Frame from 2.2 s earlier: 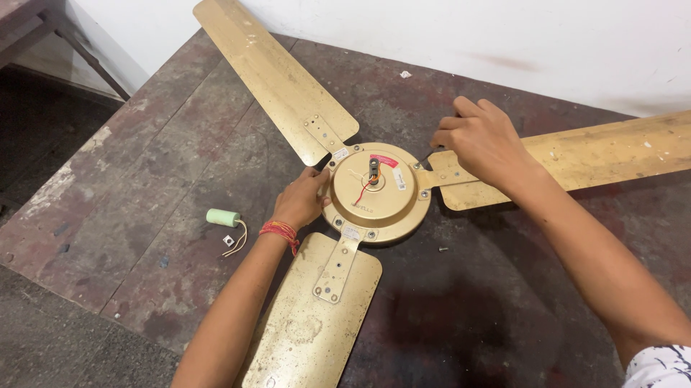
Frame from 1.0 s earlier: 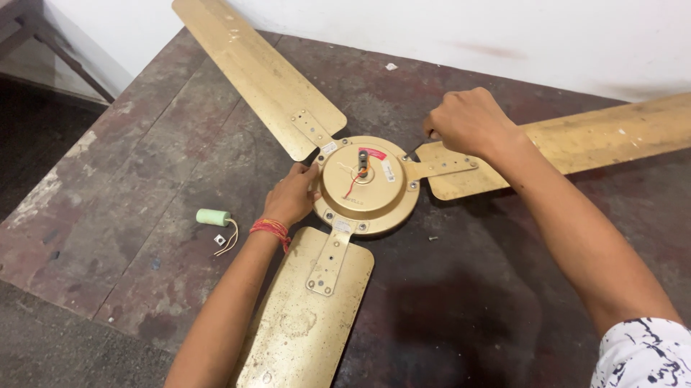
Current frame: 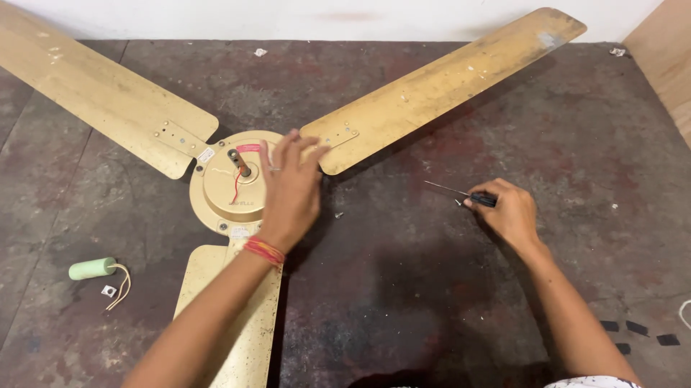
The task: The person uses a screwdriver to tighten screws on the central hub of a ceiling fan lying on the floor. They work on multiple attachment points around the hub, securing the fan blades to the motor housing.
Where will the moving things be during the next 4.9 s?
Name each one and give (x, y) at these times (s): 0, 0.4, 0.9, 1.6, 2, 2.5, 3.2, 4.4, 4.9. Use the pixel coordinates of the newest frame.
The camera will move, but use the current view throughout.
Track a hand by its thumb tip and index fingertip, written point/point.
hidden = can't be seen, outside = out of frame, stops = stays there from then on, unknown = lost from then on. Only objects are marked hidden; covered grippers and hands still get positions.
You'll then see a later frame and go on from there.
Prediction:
black-handled screwdriver: (469, 195) (454, 195) (318, 206) (245, 251) (246, 255) (253, 246) (264, 240) (251, 250) (252, 248)
small silver screw: (458, 203) (397, 211) (311, 224) hidden hidden hidden (261, 269) stops
left hand: (313, 176)/(325, 147) (343, 201)/(358, 182) (287, 213)/(290, 205) (233, 251)/(249, 256) (234, 250)/(246, 258) (231, 250)/(250, 256) stops
right hand: (467, 202)/(474, 191) (465, 200)/(460, 196) (316, 223)/(320, 217) (253, 263)/(259, 253) (253, 269)/(257, 257) (266, 242)/(256, 235) (280, 226)/(268, 200) (266, 239)/(250, 217) (265, 238)/(249, 217)

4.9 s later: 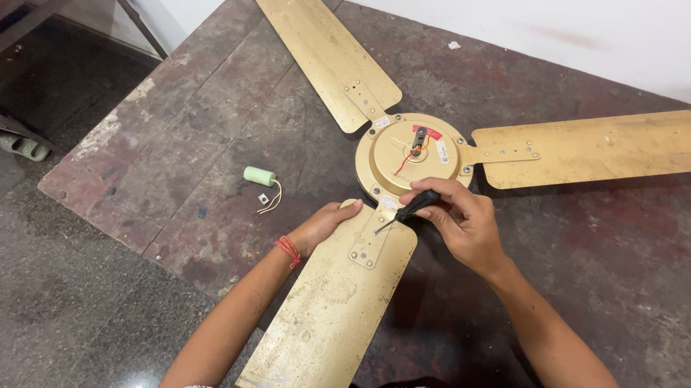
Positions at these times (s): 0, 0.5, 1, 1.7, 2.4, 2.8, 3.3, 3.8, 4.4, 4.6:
left hand: (359, 202)/(370, 220) (360, 202)/(369, 221) (363, 188)/(363, 174) (408, 219)/(407, 204) (404, 231)/(399, 201) (401, 224)/(404, 207) (404, 228)/(397, 199) (399, 214)/(407, 201) (405, 230)/(404, 215) (402, 226)/(407, 212)
right hand: (421, 208)/(415, 183) (394, 221)/(408, 190) (404, 207)/(398, 192) (412, 193)/(416, 180) (397, 219)/(417, 200) (407, 223)/(399, 195) (400, 215)/(412, 195) (405, 211)/(404, 194) (397, 223)/(418, 197) (414, 223)/(397, 201)

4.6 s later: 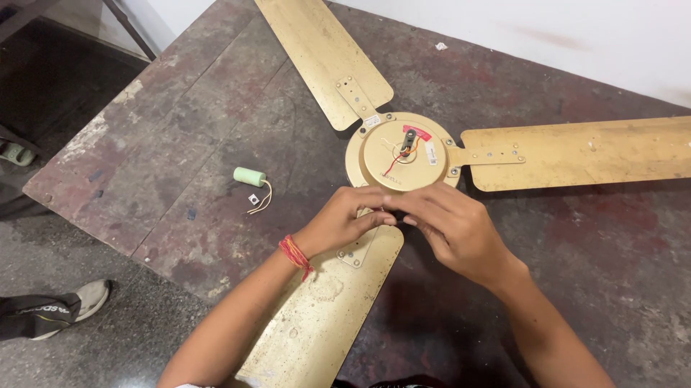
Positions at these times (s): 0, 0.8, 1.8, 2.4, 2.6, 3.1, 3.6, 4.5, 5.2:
left hand: (395, 222)/(400, 208) (364, 238)/(368, 223) (359, 237)/(364, 228) (357, 236)/(363, 227) (362, 238)/(367, 227) (368, 237)/(369, 227) (372, 220)/(378, 203) (387, 227)/(395, 204) (387, 222)/(397, 202)
right hand: (406, 219)/(389, 197) (390, 212)/(401, 191) (394, 212)/(402, 196) (393, 224)/(413, 216) (395, 210)/(418, 214) (408, 201)/(410, 181) (403, 213)/(422, 199) (395, 226)/(406, 204) (399, 212)/(396, 196)

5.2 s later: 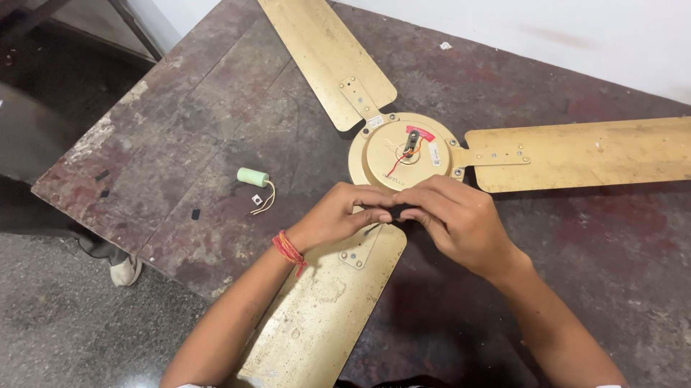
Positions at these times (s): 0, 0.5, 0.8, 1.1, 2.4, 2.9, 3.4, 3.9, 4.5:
left hand: (391, 221)/(401, 201) (399, 231)/(401, 217) (394, 225)/(404, 210) (378, 225)/(383, 208) (366, 237)/(368, 222) (373, 233)/(372, 226) (365, 227)/(373, 217) (373, 233)/(373, 227) (369, 233)/(375, 226)
right hand: (402, 211)/(400, 195) (392, 220)/(426, 207) (412, 221)/(397, 200) (403, 226)/(405, 207) (402, 211)/(435, 217) (407, 206)/(412, 185) (405, 231)/(427, 207) (405, 207)/(426, 198) (403, 212)/(407, 192)

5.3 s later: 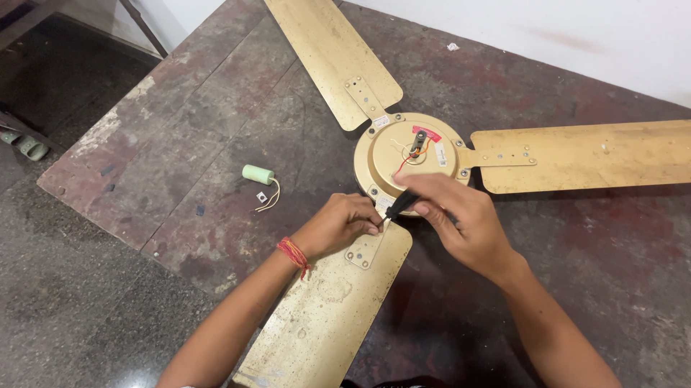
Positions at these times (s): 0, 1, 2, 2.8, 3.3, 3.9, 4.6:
black-handled screwdriver: (396, 208) (399, 218) (401, 225) (401, 225) (394, 230) (396, 220) (401, 218)
left hand: (380, 230)/(381, 227) (383, 234)/(386, 229) (380, 237)/(380, 230) (369, 236)/(376, 212) stops
right hand: (413, 205)/(404, 181) (410, 221)/(386, 191) (412, 235)/(393, 198) (413, 237)/(401, 202) (380, 243)/(388, 219) (373, 233)/(401, 213) (394, 225)/(400, 207)

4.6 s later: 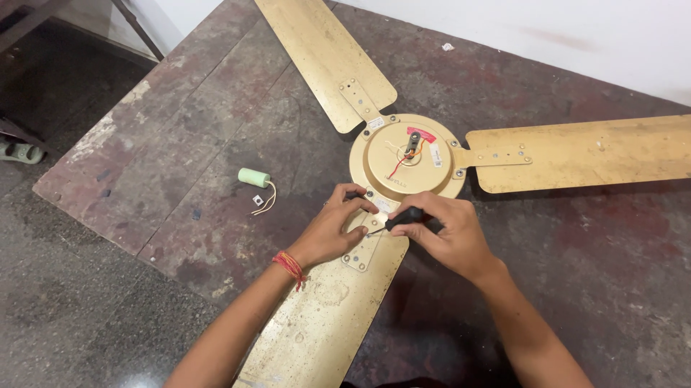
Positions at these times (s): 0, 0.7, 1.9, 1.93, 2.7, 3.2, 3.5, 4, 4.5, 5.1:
gold three-blade ceiling fan: (408, 161) (408, 161) (416, 175) (416, 175) (414, 170) (416, 168) (417, 169) (418, 167) (432, 157) (427, 154)
black-handled screwdriver: (397, 221) (408, 228) (486, 142) (484, 147) (482, 137) (479, 130) (478, 127) (480, 128) (487, 135) (487, 133)
left hand: (366, 233)/(374, 213) (392, 266)/(355, 200) (404, 311)/(376, 218) (405, 315)/(378, 221) (397, 293)/(361, 212) (332, 225)/(329, 228) (336, 224)/(331, 232) (331, 219)/(324, 232) (338, 202)/(326, 215) (330, 188)/(315, 196)
right hand: (391, 228)/(397, 210) (392, 226)/(424, 219) (475, 162)/(478, 149) (474, 162)/(478, 150) (472, 165)/(474, 149) (472, 142)/(473, 136) (475, 142)/(471, 139) (477, 145)/(474, 145) (484, 146)/(481, 144) (478, 151)/(475, 146)

